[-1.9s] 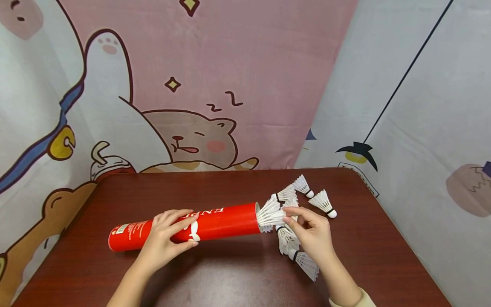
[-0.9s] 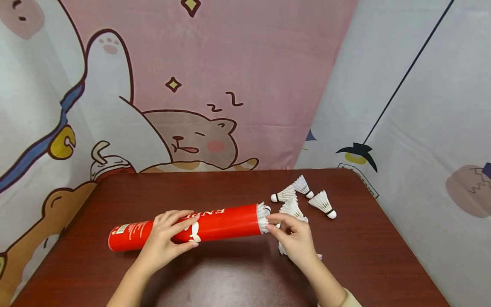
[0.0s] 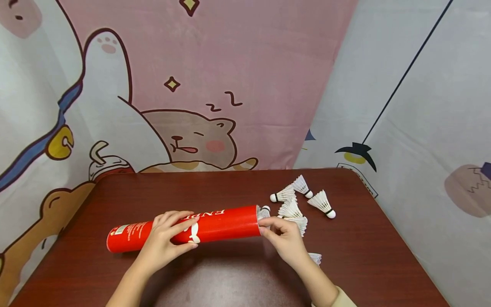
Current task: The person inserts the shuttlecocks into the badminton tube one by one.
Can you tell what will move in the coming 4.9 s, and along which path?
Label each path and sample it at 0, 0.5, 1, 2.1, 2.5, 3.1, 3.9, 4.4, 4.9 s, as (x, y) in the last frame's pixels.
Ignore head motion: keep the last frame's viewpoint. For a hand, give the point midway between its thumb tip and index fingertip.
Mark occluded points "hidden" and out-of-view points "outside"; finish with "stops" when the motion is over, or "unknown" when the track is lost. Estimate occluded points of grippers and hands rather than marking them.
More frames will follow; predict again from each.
white feather shuttlecock: (288, 228) (288, 228) (288, 228) (288, 228) (288, 228) (292, 228) (299, 222) (301, 218) (294, 222)
right hand: (265, 230) (265, 231) (286, 216) (313, 215) (310, 220) (309, 221) (319, 212) (321, 208) (314, 209)

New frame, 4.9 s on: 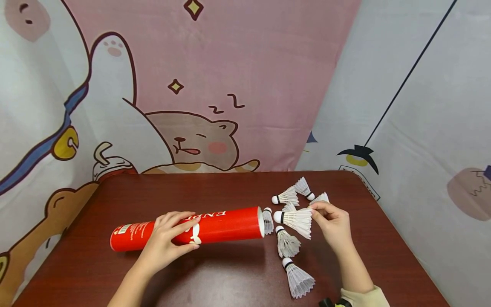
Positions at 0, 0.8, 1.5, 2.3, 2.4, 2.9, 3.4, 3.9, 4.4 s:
white feather shuttlecock: (296, 221) (280, 221) (268, 225) (266, 228) (266, 228) hidden hidden hidden hidden
right hand: (316, 211) (298, 211) (278, 215) (268, 217) (267, 218) (265, 221) (270, 217) (294, 202) (303, 194)

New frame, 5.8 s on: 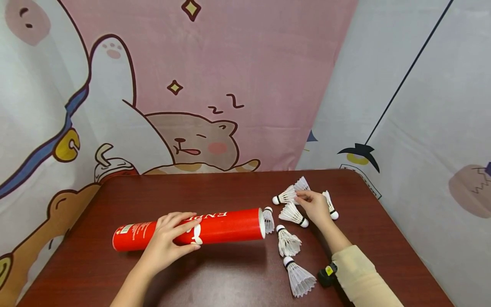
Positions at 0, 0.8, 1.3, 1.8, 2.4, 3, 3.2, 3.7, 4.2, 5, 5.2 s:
white feather shuttlecock: (287, 196) (292, 196) (294, 193) (293, 193) (283, 205) (269, 217) (267, 217) (264, 218) hidden hidden hidden
right hand: (301, 196) (307, 195) (311, 193) (313, 196) (306, 212) (288, 226) (284, 227) (275, 229) (266, 229) (274, 223) (283, 215)

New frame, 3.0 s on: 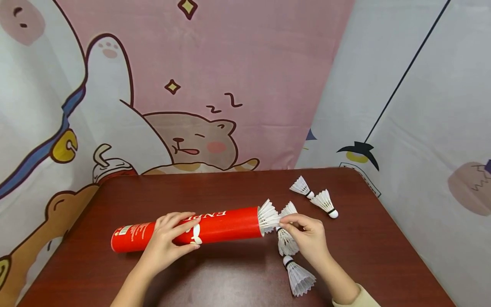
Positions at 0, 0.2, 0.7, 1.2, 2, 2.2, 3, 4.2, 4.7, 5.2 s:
white feather shuttlecock: (290, 211) (290, 211) (290, 211) (290, 211) (290, 211) (290, 211) (290, 211) (297, 224) (299, 221) (299, 213)
right hand: (287, 225) (283, 227) (274, 229) (265, 229) (274, 223) (282, 215) (293, 205) (300, 210) (308, 212) (312, 206)

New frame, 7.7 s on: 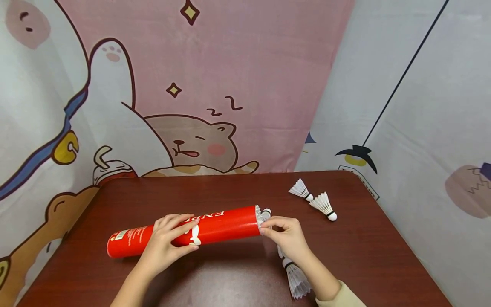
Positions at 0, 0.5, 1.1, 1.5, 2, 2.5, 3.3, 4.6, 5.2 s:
white feather shuttlecock: (287, 243) (287, 243) (287, 243) (287, 243) (287, 243) (284, 240) (290, 235) (267, 227) (263, 228)
right hand: (266, 231) (261, 231) (283, 227) (296, 232) (298, 239) (298, 239) (306, 227) (279, 218) (268, 224)

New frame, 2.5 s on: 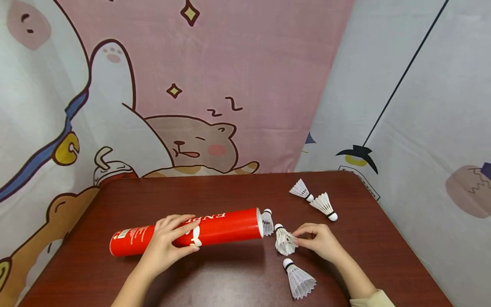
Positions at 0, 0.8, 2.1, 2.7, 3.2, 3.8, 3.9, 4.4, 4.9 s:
white feather shuttlecock: (285, 240) (291, 235) (268, 227) (264, 228) hidden hidden hidden hidden hidden
right hand: (299, 239) (307, 228) (279, 218) (268, 224) (264, 228) (267, 227) (269, 227) (290, 236) (306, 250)

